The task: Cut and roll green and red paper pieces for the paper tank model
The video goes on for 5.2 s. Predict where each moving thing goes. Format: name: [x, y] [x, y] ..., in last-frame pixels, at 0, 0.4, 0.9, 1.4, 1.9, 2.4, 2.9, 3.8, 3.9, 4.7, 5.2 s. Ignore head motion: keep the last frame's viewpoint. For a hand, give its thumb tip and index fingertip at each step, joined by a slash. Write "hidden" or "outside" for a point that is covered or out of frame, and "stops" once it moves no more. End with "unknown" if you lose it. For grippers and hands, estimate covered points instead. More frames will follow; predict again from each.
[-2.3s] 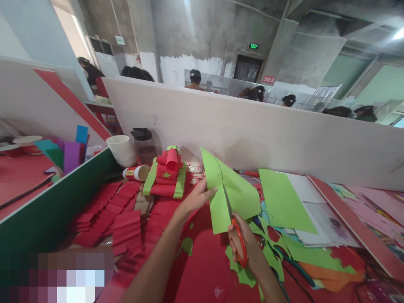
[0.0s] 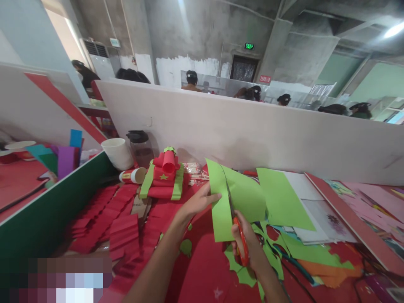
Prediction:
red and yellow handled scissors: [237, 227] [238, 227] [237, 227] [236, 227] [236, 227] [237, 226] [238, 226] [233, 217] [231, 215] [229, 219] [226, 220]
left hand: [224, 196]/[227, 183] [224, 197]/[228, 183] [218, 184]/[220, 173] [221, 188]/[222, 174] [222, 189]/[223, 175] [223, 190]/[224, 175] [225, 193]/[228, 177] [221, 193]/[223, 178] [218, 192]/[221, 177] [212, 185]/[215, 174] [208, 182]/[207, 170]
right hand: [229, 223]/[227, 212] [229, 223]/[228, 212] [228, 222]/[229, 213] [232, 223]/[227, 212] [228, 222]/[229, 211] [230, 222]/[228, 211] [231, 221]/[228, 210] [226, 212]/[223, 202] [223, 210]/[221, 202] [219, 215]/[217, 210] [217, 216]/[215, 214]

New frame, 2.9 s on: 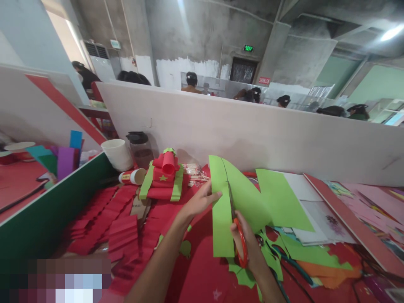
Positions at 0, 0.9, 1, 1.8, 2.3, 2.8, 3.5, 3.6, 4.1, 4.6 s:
large green paper sheet: [239, 199] [236, 194] [233, 193] [235, 202] [231, 202] [229, 200] [233, 192] stops
red and yellow handled scissors: [237, 227] [232, 218] [230, 216] [228, 220] [226, 221] [221, 225] [228, 219] stops
left hand: [225, 194]/[227, 178] [220, 194]/[223, 179] [217, 193]/[220, 178] [212, 186]/[215, 175] [207, 182]/[206, 171] [203, 180]/[202, 173] [213, 183]/[204, 190] [213, 184]/[204, 191] [214, 185]/[207, 193] [216, 186]/[204, 193]
right hand: [231, 222]/[227, 211] [225, 213]/[222, 203] [222, 211]/[220, 203] [219, 216]/[216, 211] [217, 217]/[214, 215] [212, 224]/[209, 221] [219, 216]/[218, 211] [220, 216]/[219, 210] [220, 216]/[218, 213] [219, 215]/[218, 215]

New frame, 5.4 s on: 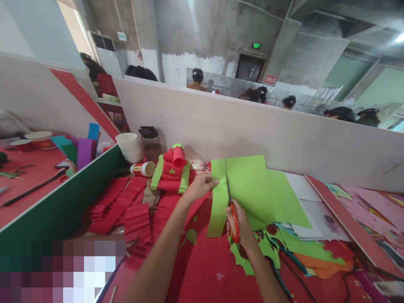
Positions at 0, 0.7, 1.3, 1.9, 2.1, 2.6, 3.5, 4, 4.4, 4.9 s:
large green paper sheet: [244, 189] [248, 191] [245, 190] [248, 193] [247, 192] [243, 194] [246, 199] [248, 200] [250, 203] [252, 208]
left hand: [225, 183]/[216, 188] [227, 185]/[214, 190] [226, 184]/[215, 190] [229, 188]/[216, 192] [230, 189]/[217, 194] [226, 179]/[221, 182] [229, 183]/[227, 182] [233, 186]/[235, 181] [234, 190]/[230, 187] [233, 191]/[226, 189]
right hand: [225, 207]/[224, 203] [227, 207]/[227, 201] [227, 206]/[227, 202] [228, 206]/[228, 201] [228, 207]/[228, 200] [227, 206]/[225, 202] [231, 205]/[228, 201] [234, 204]/[230, 200] stops

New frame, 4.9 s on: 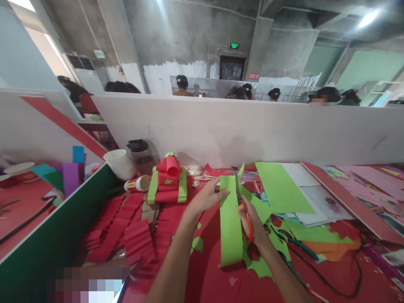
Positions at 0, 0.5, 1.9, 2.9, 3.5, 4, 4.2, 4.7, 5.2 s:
large green paper sheet: [254, 205] [255, 204] [236, 214] [255, 183] [252, 166] [236, 174] [233, 185] [232, 182] [235, 189]
red and yellow handled scissors: [242, 206] [241, 207] [217, 259] stops
green paper strip: [230, 222] [229, 226] [190, 207] [203, 194] [211, 224] [217, 223] stops
left hand: [232, 191]/[225, 190] [232, 194]/[224, 191] [199, 179]/[193, 182] [200, 178]/[197, 177] [208, 186]/[207, 181] [224, 191]/[215, 171] [217, 202]/[207, 179] [218, 216]/[216, 204] [218, 219]/[217, 206]
right hand: [237, 205]/[233, 198] [234, 203]/[231, 201] [254, 210]/[256, 198] [285, 194]/[283, 191] [277, 189]/[278, 184] [247, 212]/[243, 193] [243, 218]/[235, 199] [243, 211]/[236, 198] [248, 203]/[246, 186]

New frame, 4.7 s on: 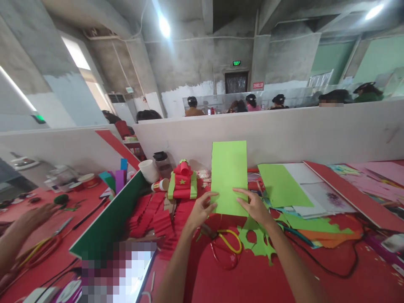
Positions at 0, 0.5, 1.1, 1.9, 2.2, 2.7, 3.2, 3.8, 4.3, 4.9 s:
large green paper sheet: [229, 178] [232, 184] [233, 184] [223, 178] [227, 181] [228, 180] [225, 191] [224, 192] [224, 195] [226, 196]
left hand: [218, 203]/[217, 196] [218, 205]/[219, 197] [210, 202]/[216, 198] [212, 197]/[214, 195] [215, 199]/[216, 193] [215, 198]/[215, 194] [215, 197]/[208, 198] [215, 197]/[216, 196] [217, 197]/[215, 199] [217, 198]/[209, 185]
right hand: [238, 199]/[232, 190] [242, 193]/[242, 180] [243, 192]/[250, 175] [243, 197]/[234, 192] [236, 197]/[238, 198] [236, 199]/[236, 202] [235, 207]/[231, 194] [234, 203]/[233, 204] [236, 200]/[239, 199] [235, 200]/[238, 184]

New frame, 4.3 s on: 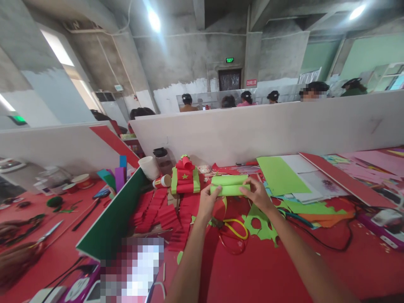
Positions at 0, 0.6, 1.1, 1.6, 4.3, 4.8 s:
large green paper sheet: [229, 185] [231, 186] [233, 183] [231, 182] [237, 204] [233, 193]
left hand: [222, 188]/[220, 190] [222, 188]/[213, 177] [226, 192]/[226, 188] [226, 191]/[224, 186] [226, 195]/[223, 190] [224, 194]/[220, 191]
right hand: [241, 189]/[243, 188] [240, 189]/[241, 175] [243, 183]/[247, 171] [243, 188]/[244, 179] unknown

